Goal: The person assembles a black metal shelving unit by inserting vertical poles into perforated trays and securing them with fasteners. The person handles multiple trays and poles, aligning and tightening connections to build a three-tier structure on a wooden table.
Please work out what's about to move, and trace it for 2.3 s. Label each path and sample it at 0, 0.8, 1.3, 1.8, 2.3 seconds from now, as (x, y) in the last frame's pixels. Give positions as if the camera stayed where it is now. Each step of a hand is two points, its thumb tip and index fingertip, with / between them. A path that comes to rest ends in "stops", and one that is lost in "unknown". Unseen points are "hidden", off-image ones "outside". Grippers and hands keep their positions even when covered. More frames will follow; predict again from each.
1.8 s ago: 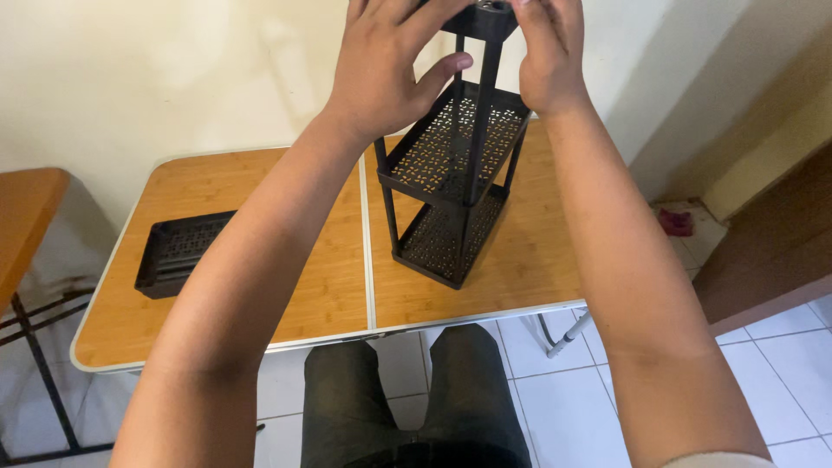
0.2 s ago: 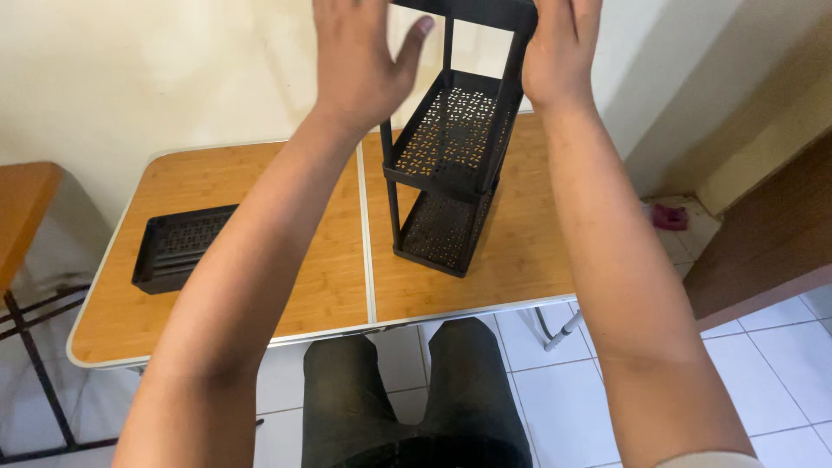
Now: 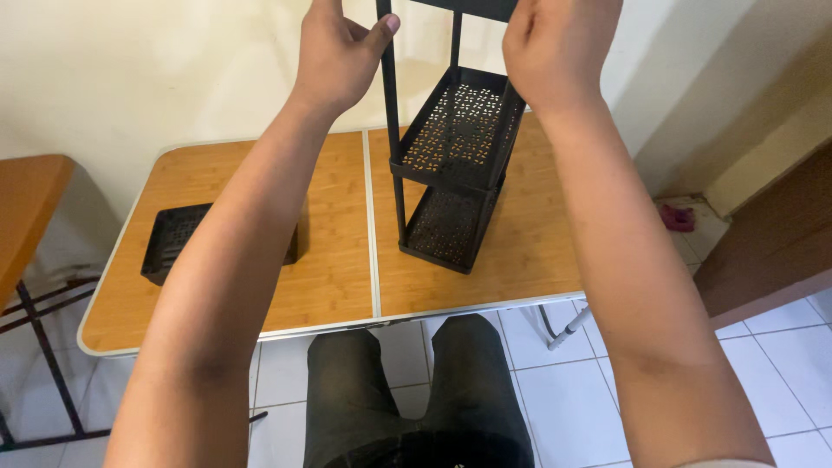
black three-tier shelving unit: (458, 130) (469, 138) (478, 141) stops
left hand: (392, 19)/outside (465, 61)/outside (506, 58)/outside (524, 51)/outside (527, 56)/outside
right hand: outside/(536, 15) (534, 2)/outside outside outside outside

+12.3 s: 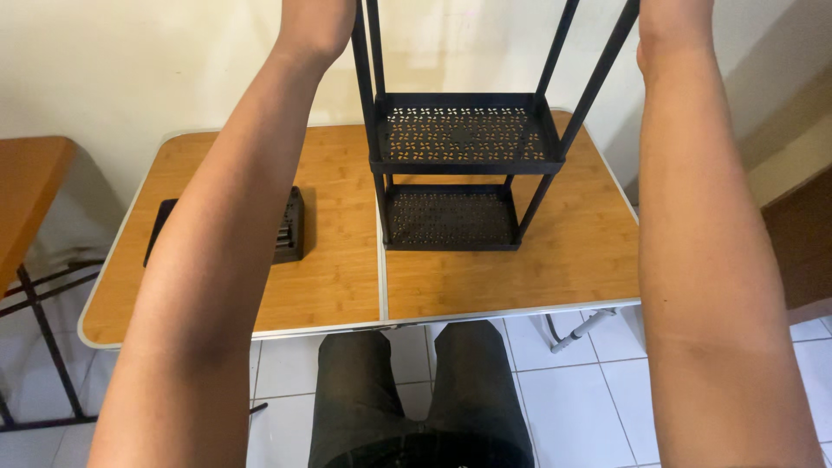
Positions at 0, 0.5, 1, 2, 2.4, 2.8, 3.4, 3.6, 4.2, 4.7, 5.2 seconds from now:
black three-tier shelving unit: hidden hidden (458, 143) (468, 87) (469, 85) (464, 97) (474, 116) stops

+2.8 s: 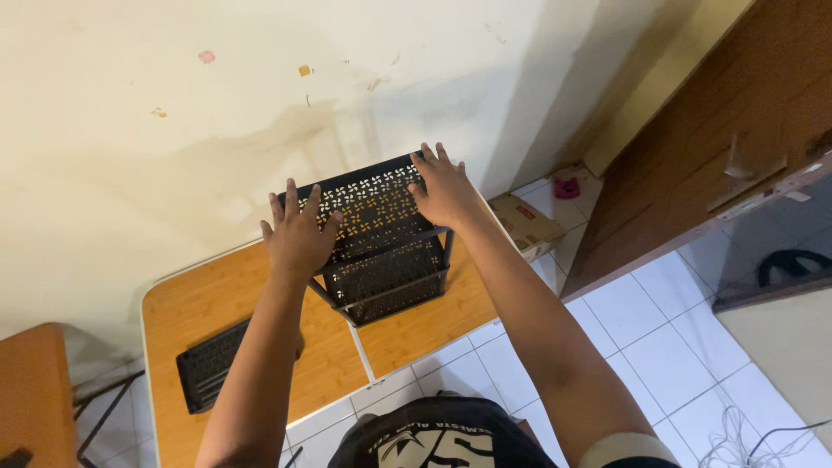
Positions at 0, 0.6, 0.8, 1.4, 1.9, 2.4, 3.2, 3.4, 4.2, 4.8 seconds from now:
left hand: (341, 215)/(317, 186) (330, 221)/(307, 188) (325, 225)/(303, 191) (263, 256)/(238, 226) (137, 328)/(97, 308) (51, 404)/(8, 386) (127, 414)/(106, 392) (154, 413)/(137, 392) (209, 407)/(198, 392) (217, 405)/(217, 390)
right hand: (413, 187)/(416, 154) (387, 191)/(395, 155) (378, 195)/(385, 158) (293, 223)/(296, 183) (173, 286)/(161, 245) (120, 336)/(108, 297) (184, 364)/(177, 334) (206, 369)/(200, 342) (244, 377)/(238, 356) (250, 383)/(242, 368)

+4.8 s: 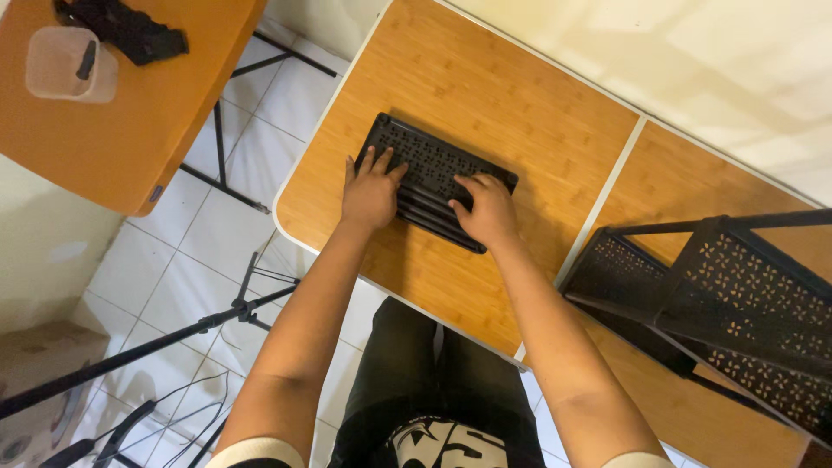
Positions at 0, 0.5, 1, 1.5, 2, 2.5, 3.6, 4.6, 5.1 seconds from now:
black three-tier shelving unit: (754, 312) (754, 312) (754, 312) (754, 312) (754, 312) (754, 312) (725, 322) (743, 301) (740, 289)
black pole: (428, 195) (426, 187) (430, 181) (500, 251) hidden hidden hidden hidden hidden
left hand: (395, 185)/(404, 164) (392, 181)/(399, 169) (379, 170)/(376, 151) (397, 158)/(354, 112) (702, 236)/(696, 141) outside outside outside outside
right hand: (451, 202)/(457, 176) (449, 197)/(454, 189) (473, 175)/(483, 162) (580, 192)/(586, 169) outside outside outside outside outside

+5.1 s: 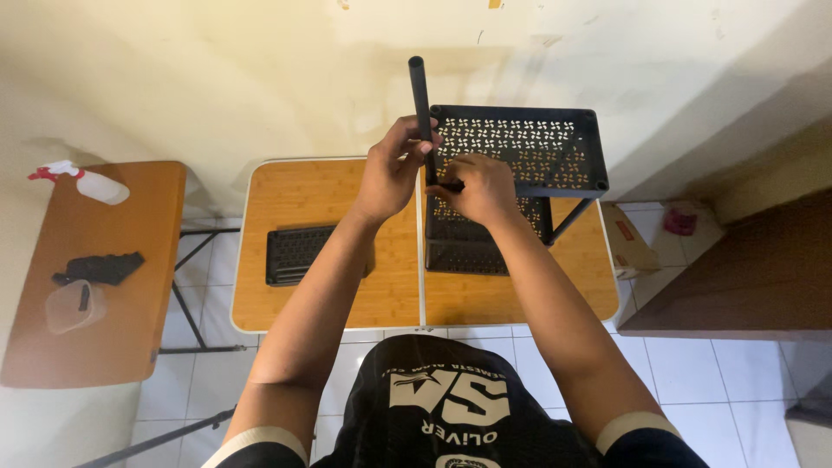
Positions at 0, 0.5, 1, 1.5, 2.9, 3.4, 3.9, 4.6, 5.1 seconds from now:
black pole: (424, 124) (438, 134) (437, 128) (433, 129) (415, 129) (431, 129) (428, 126) stops
left hand: (428, 143)/(431, 124) (438, 157)/(443, 138) (436, 159)/(441, 139) (437, 159)/(441, 145) (434, 143)/(419, 153) (449, 145)/(435, 159) (429, 155)/(426, 135) stops
right hand: (427, 192)/(450, 183) (435, 197)/(439, 185) (437, 182)/(435, 166) (436, 181)/(427, 174) (431, 178)/(420, 177) (434, 181)/(429, 179) (430, 177)/(423, 168) (423, 170)/(418, 165) (423, 171)/(420, 163)

